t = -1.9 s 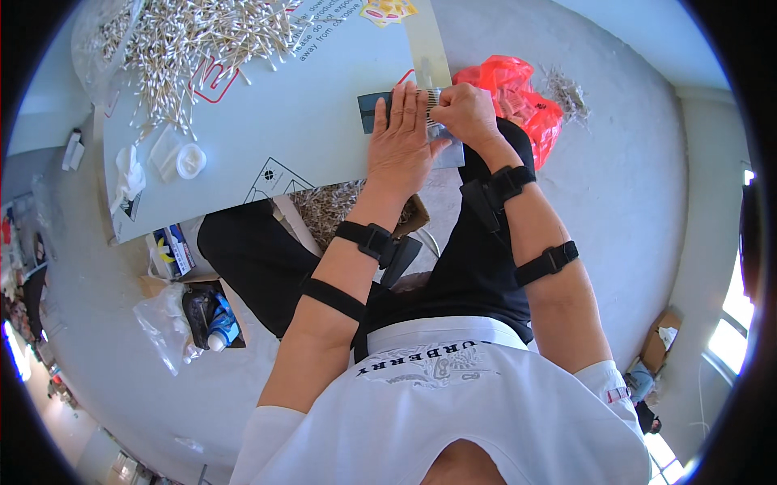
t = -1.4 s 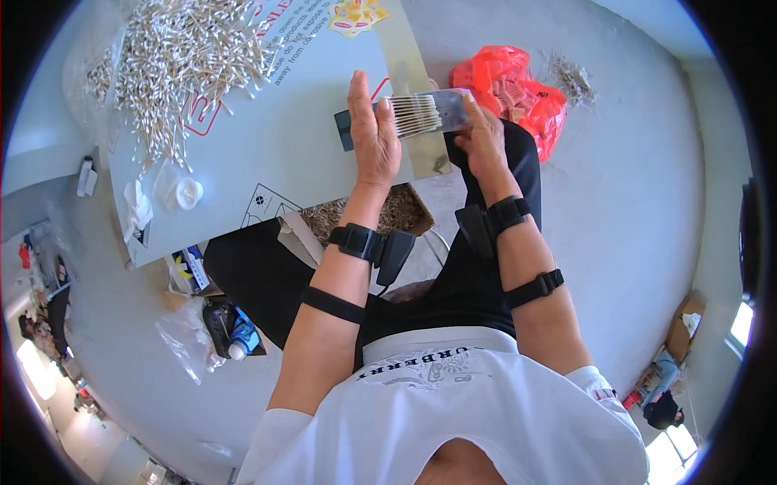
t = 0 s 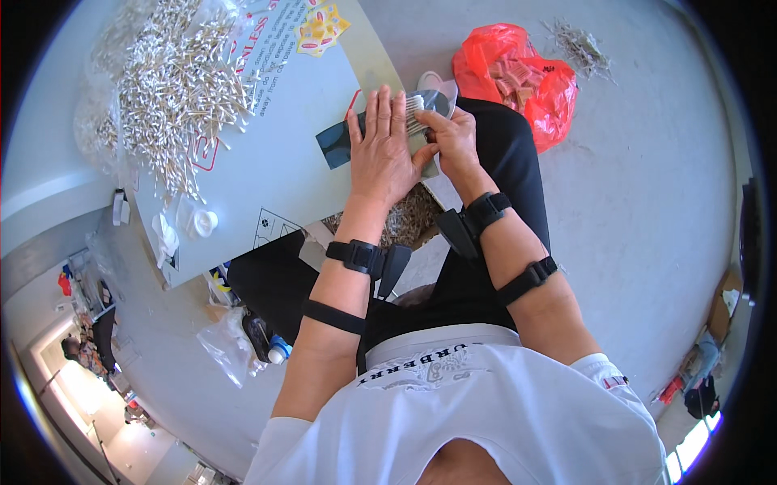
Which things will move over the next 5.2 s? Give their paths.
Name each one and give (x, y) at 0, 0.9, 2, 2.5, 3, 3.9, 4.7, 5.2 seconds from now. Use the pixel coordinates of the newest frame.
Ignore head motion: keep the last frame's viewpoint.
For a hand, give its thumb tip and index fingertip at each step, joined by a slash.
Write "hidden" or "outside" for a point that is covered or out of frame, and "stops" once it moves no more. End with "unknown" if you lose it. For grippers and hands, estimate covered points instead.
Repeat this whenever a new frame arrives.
left hand: (433, 146)/(401, 92) (428, 150)/(389, 100) (414, 145)/(361, 109) (415, 149)/(366, 108) (397, 136)/(388, 115) (383, 133)/(378, 137) (415, 143)/(365, 103) (410, 142)/(360, 104)
right hand: (416, 112)/(417, 108) (420, 105)/(417, 102) (415, 88)/(411, 99) (417, 101)/(418, 107) (428, 99)/(426, 112) (425, 100)/(424, 109) (428, 92)/(422, 107) (421, 91)/(416, 106)

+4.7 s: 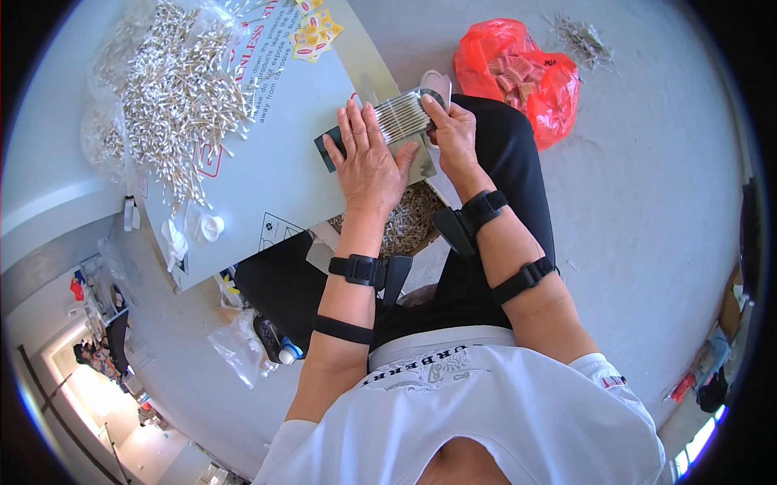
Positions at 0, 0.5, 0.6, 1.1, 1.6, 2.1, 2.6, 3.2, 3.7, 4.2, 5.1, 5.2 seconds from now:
row of cotton swabs: (401, 118) (399, 118) (399, 117) (398, 117) (397, 117) (395, 119) (405, 116) (400, 116) (400, 118) (385, 121) (352, 129) (352, 129)
small yellow label: hidden hidden hidden (302, 55) (292, 51) (370, 130) (397, 121) (402, 118) (404, 120) hidden hidden hidden
right hand: (425, 93)/(420, 108) (419, 92)/(415, 107) (415, 92)/(412, 106) (437, 92)/(425, 111) (424, 97)/(417, 110) (414, 97)/(412, 104) (415, 100)/(411, 104) (426, 94)/(415, 104) (429, 92)/(421, 99) (348, 115)/(349, 113) (342, 219)/(356, 220) (346, 232)/(360, 226)

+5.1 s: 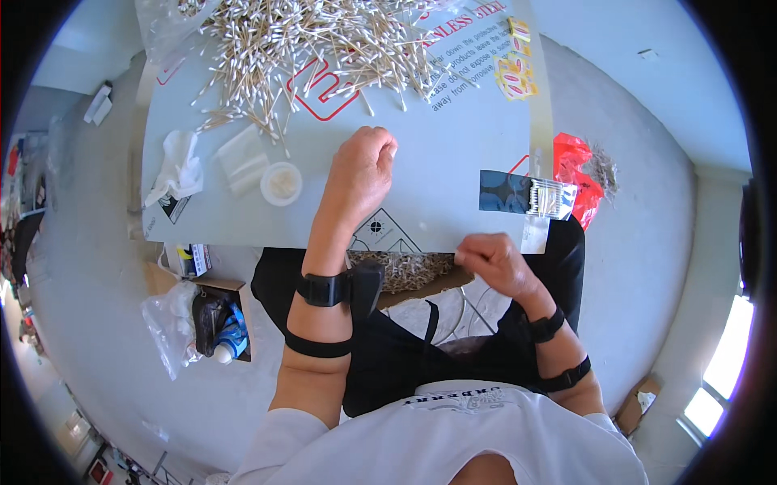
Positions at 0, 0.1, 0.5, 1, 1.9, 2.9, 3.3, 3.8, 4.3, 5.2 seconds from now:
bunch of cotton swabs: hidden hidden hidden (413, 75) (443, 143) (435, 159) (427, 157) (433, 157) (437, 152) (434, 179)
left hand: (390, 145)/(388, 146) (390, 145)/(387, 145) (392, 152)/(389, 148) (396, 148)/(398, 133) (420, 158)/(430, 130) (422, 165)/(422, 153) (412, 161)/(414, 140) (406, 160)/(407, 149) (417, 152)/(422, 139) (389, 139)/(401, 113)
right hand: (457, 256)/(465, 261) (454, 270)/(466, 268) (464, 118)/(472, 108) (413, 87)/(432, 85) (450, 163)/(461, 143) (451, 163)/(448, 157) (445, 149)/(443, 138) (462, 163)/(462, 147) (452, 159)/(452, 143) (417, 110)/(438, 103)

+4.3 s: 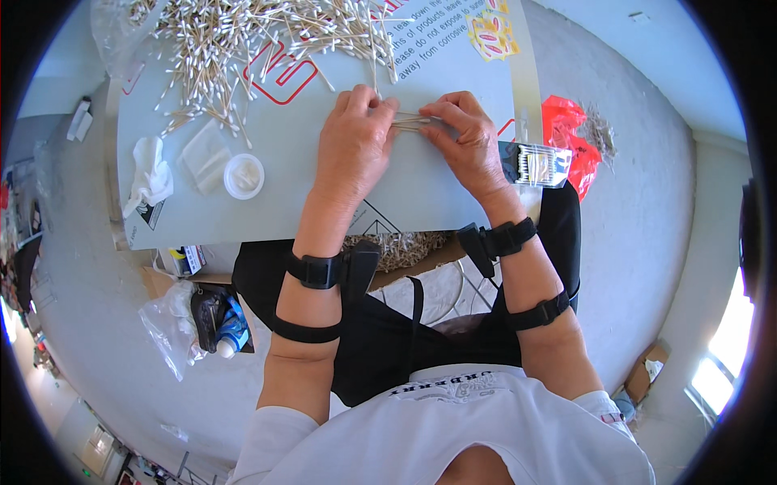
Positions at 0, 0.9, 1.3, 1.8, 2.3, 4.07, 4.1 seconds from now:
bunch of cotton swabs: (409, 122) (409, 153) stops
left hand: (389, 125)/(392, 110) (357, 114)/(367, 85) (373, 95)/(368, 63) (393, 95)/(381, 57) (364, 93)/(368, 61) (377, 125)/(380, 108) (371, 121)/(374, 102)
right hand: (428, 128)/(426, 111) (386, 80)/(410, 70) (428, 105)/(433, 106) (436, 113)/(440, 113) (438, 129)/(443, 119) (414, 104)/(432, 83) (410, 89)/(430, 72)

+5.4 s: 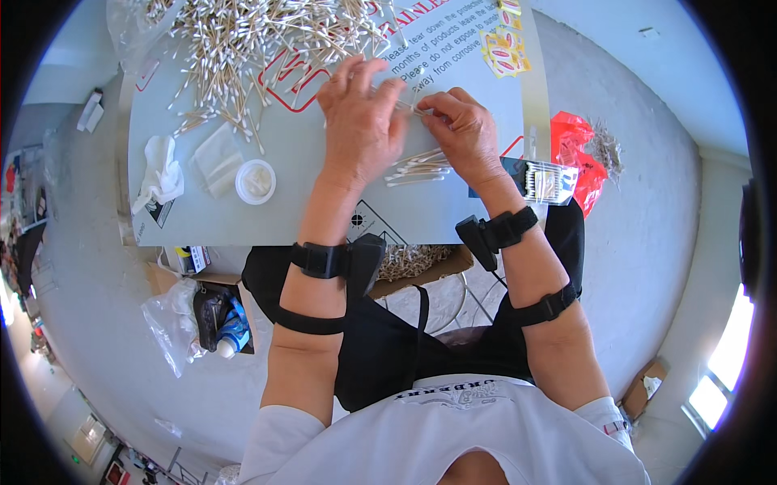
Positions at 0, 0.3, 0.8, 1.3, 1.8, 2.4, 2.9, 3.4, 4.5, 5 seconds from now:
bunch of cotton swabs: (419, 167) (419, 167) (419, 167) (430, 160) (443, 158) (450, 161) (454, 162) (452, 161) (442, 162) (440, 160)
left hand: (389, 107)/(396, 84) (375, 108)/(378, 96) (356, 105)/(363, 95) (405, 150)/(413, 113) (433, 184)/(421, 126) (425, 136)/(393, 98) (444, 185)/(431, 131) (424, 171)/(428, 164) (419, 156)/(421, 151) (414, 164)/(416, 159)
right hand: (427, 118)/(426, 115) (426, 120)/(427, 117) (440, 120)/(442, 117) (424, 121)/(428, 120) (468, 128)/(461, 112) (489, 132)/(477, 111) (496, 146)/(486, 125) (483, 147)/(477, 137) (448, 211)/(457, 204) (447, 208)/(457, 201)

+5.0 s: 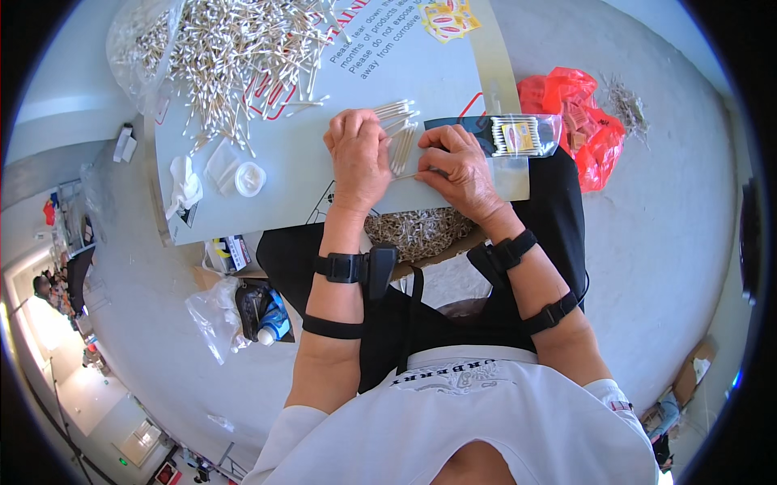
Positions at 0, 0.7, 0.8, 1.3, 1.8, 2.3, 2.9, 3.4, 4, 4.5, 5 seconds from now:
clear plastic packet: (531, 136) (531, 136) (531, 136) (531, 136) (531, 136) (531, 136) (531, 136) (531, 136) (531, 136) (515, 133) (513, 134)
bunch of cotton swabs: (401, 133) (409, 137) (412, 138) (416, 142) (418, 140) (419, 146) (430, 145) (429, 146) (432, 144) (433, 143) hidden
left hand: (387, 142)/(384, 137) (394, 130)/(391, 106) (399, 136)/(399, 111) (381, 121)/(363, 96) (369, 125)/(364, 102) (377, 121)/(375, 97) (440, 180)/(420, 127) (436, 180)/(419, 127) unknown
right hand: (423, 178)/(430, 170) (423, 177)/(436, 166) (424, 176)/(437, 167) (444, 118)/(439, 98) (441, 94)/(432, 75) (452, 112)/(445, 94) (449, 168)/(438, 134) (447, 166)/(437, 140) (457, 173)/(449, 151) (502, 137)/(514, 101) (504, 140)/(514, 106)

